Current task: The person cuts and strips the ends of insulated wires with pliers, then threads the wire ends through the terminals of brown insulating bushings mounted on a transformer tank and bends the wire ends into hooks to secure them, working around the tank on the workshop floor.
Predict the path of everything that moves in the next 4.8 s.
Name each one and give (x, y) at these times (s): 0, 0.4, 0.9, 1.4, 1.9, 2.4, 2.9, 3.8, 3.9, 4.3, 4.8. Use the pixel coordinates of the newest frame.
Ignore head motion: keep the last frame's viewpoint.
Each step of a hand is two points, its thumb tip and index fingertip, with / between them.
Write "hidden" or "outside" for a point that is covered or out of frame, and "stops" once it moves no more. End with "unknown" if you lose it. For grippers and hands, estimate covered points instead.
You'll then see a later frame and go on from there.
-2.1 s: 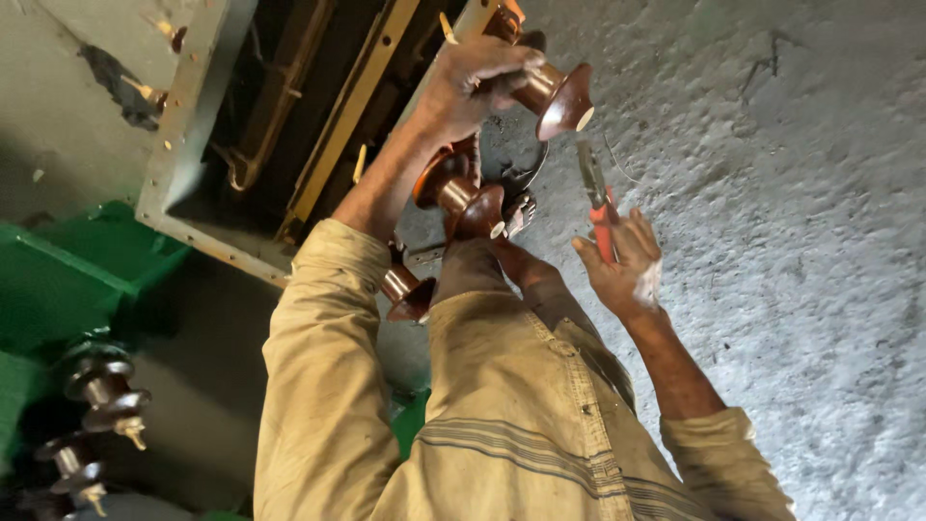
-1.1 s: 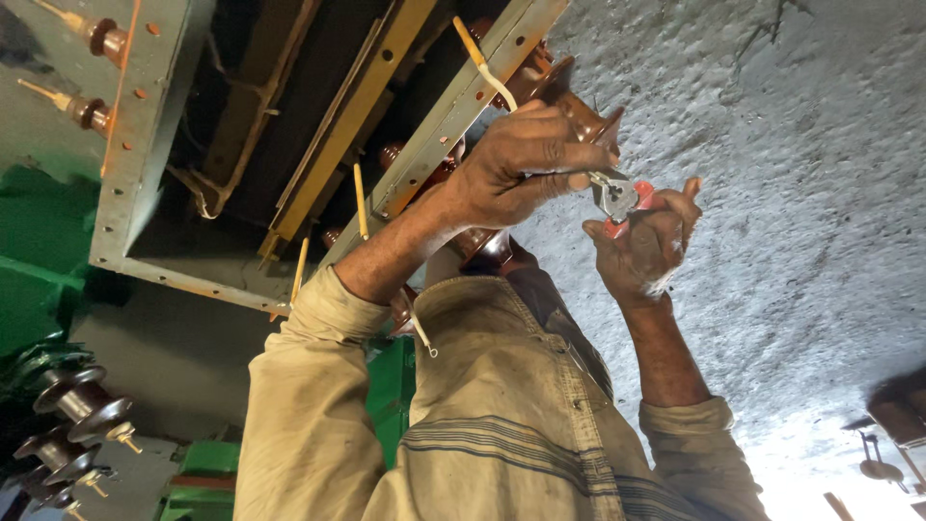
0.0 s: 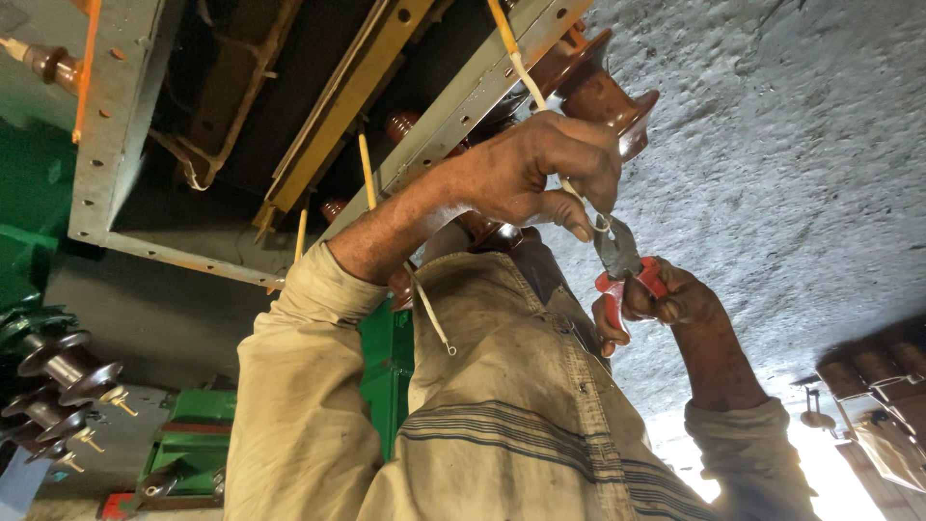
red-handled pliers: (621, 268) (643, 259) (620, 268) (619, 271) (630, 271) (644, 290) (645, 283) outside outside outside outside
white insulated wire with yellow sleeve: (537, 98) (543, 88) (560, 103) (559, 102) (556, 99) (555, 104) (554, 102) (517, 19) stops
left hand: (582, 245)/(599, 213) (612, 233)/(641, 203) (630, 234)/(650, 211) (631, 236)/(644, 213) (638, 234)/(646, 213) (608, 245)/(623, 229) (608, 236)/(625, 227) (599, 143)/(631, 98) (607, 130)/(632, 85) (587, 128)/(573, 72) (815, 203)/(843, 154)
right hand: (672, 315)/(647, 310) (621, 320)/(621, 309) (575, 307)/(581, 286) (574, 309)/(578, 306) (588, 322)/(592, 306) (631, 349)/(628, 309) (620, 316)/(626, 277) outside outside (717, 150)/(742, 139) (859, 216)/(848, 214)

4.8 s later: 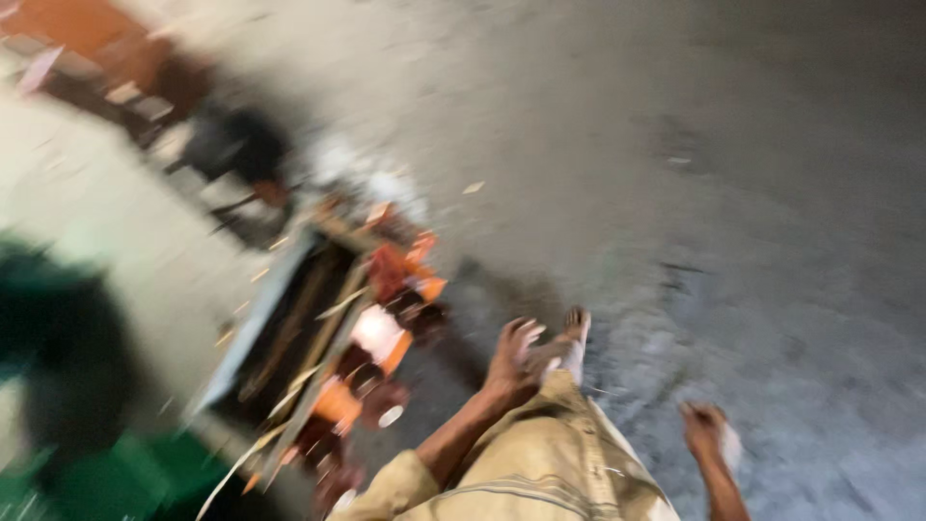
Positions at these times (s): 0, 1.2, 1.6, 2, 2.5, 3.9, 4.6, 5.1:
left hand: (549, 357)/(535, 323) (695, 10)/(677, 26) outside outside outside outside outside outside
right hand: (672, 386)/(683, 393) outside outside outside outside outside outside outside

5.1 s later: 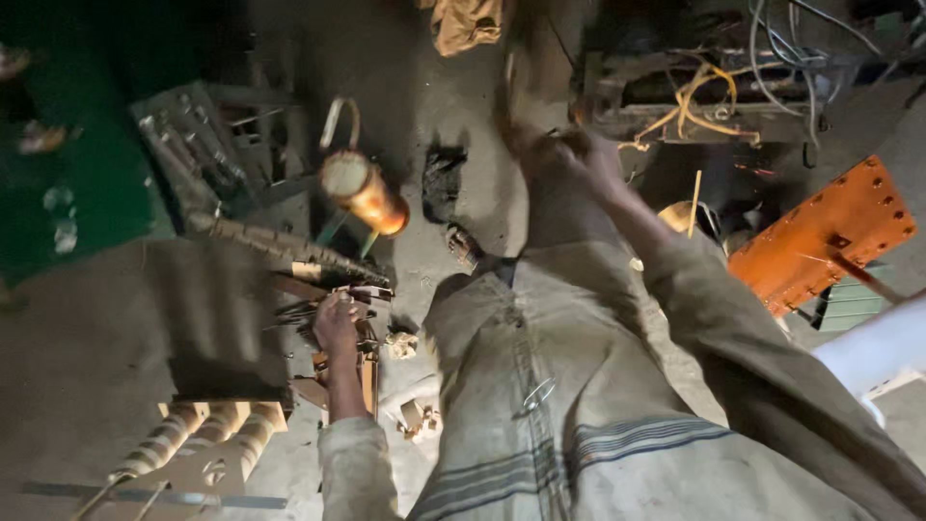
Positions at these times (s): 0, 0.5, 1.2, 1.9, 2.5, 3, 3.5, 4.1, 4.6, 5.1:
brass terminal bolt: hidden hidden hidden hidden outside (521, 292) (653, 483) outside outside outside
brass terminal bolt: hidden hidden hidden hidden hidden (527, 269) (642, 439) outside outside outside
left hand: (351, 292)/(348, 288) (419, 215)/(418, 227) (468, 104)/(459, 111) (454, 103)/(433, 107) outside (569, 274)/(564, 276) (661, 470)/(669, 467) outside outside outside
right hand: (560, 151)/(565, 137) outside (613, 34)/(619, 37) outside outside (540, 287)/(534, 273) (667, 487)/(667, 472) outside outside outside

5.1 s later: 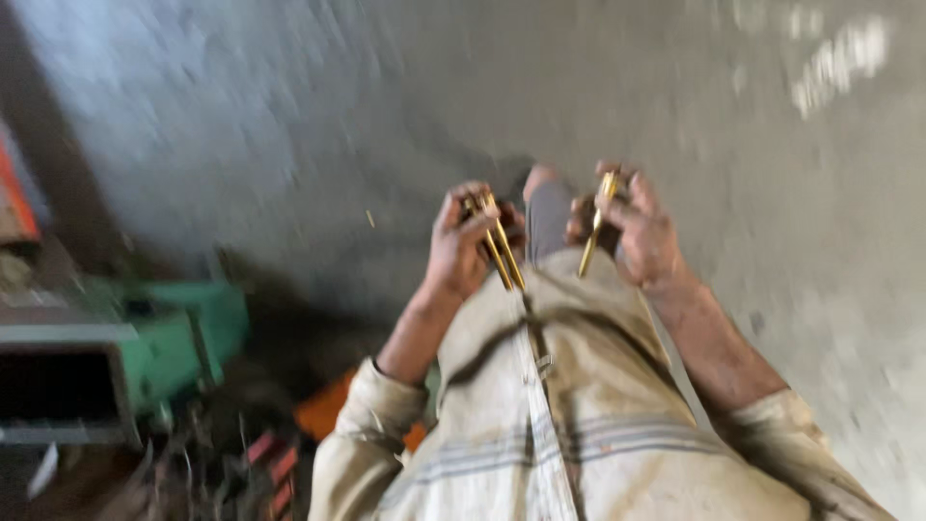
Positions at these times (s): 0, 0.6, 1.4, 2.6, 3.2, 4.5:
brass terminal bolt: (495, 253) outside hidden outside outside outside
brass terminal bolt: (596, 224) outside outside outside outside outside
brass terminal bolt: (506, 246) outside outside hidden outside outside
left hand: (490, 214)/(482, 191) outside outside outside outside outside
right hand: (602, 198)/(604, 169) outside outside outside outside outside

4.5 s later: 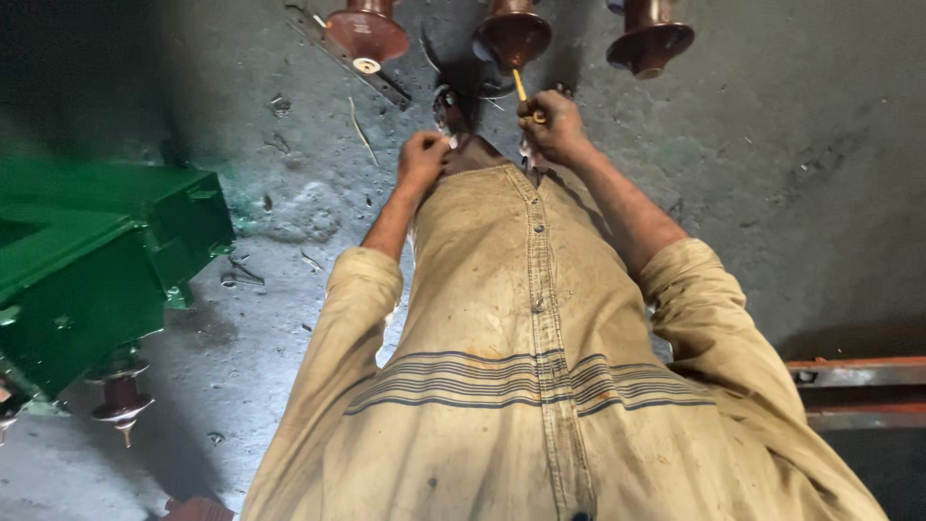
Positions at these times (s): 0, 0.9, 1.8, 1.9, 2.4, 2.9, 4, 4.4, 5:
red-handled pliers: outside outside outside outside outside (800, 55) (706, 87) (678, 96) (690, 107)
brass terminal bolt: (519, 87) (508, 53) stops
brass terminal bolt: (538, 117) (632, 89) (696, 38) (680, 41) outside outside outside (682, 9) (688, 21)
left hand: (457, 123)/(453, 126) (622, 110)/(633, 59) (683, 54)/(681, 33) (683, 48)/(680, 27) outside outside (706, 16)/outside (683, 32)/outside (674, 74)/(687, 48)
right hand: (506, 112)/(509, 100) (648, 82)/(649, 74) (712, 30)/(705, 44) (709, 21)/(700, 34) outside (763, 104)/(792, 67) (699, 139)/(721, 118) (675, 150)/(696, 122) (694, 152)/(724, 66)

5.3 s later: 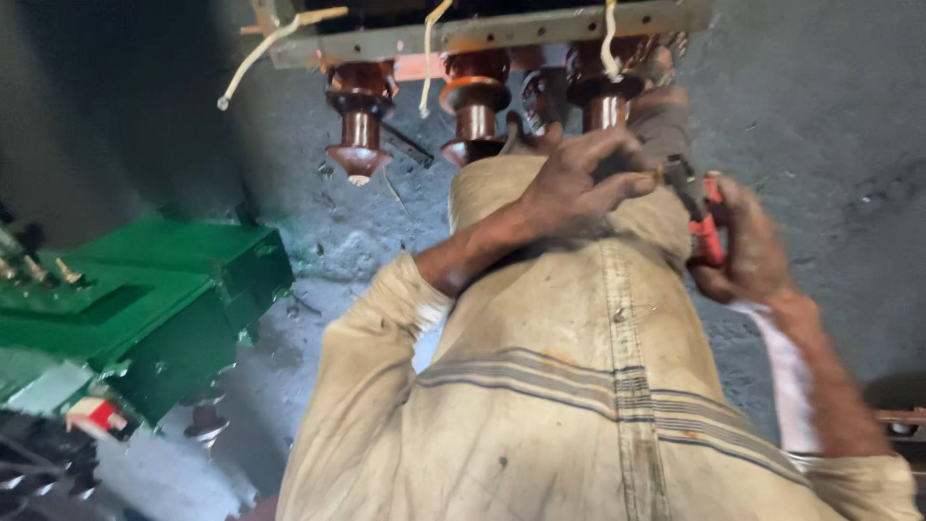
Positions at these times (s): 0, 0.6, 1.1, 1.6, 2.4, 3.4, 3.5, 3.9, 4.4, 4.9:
red-handled pliers: (699, 210) (748, 16) outside outside outside outside outside outside outside hidden
brass terminal bolt: (655, 175) (613, 198) (548, 226) (644, 148) (684, 178) (706, 233) (718, 237) (721, 240) (731, 254) (726, 285)
left hand: (646, 188)/(646, 176) (618, 208)/(636, 164) (564, 238)/(558, 204) (649, 162)/(660, 84) (684, 197)/(671, 175) (701, 239)/(688, 223) (703, 236)/(688, 232) (707, 245)/(695, 240) (721, 248)/(705, 237) (709, 280)/(698, 276)
right hand: (697, 246)/(709, 183) (687, 46)/outside outside (671, 147)/(668, 135) (723, 178)/(713, 166) (735, 248)/(728, 232) (739, 249)/(733, 233) (747, 248)/(742, 232) (763, 265)/(759, 247) (777, 293)/(775, 275)

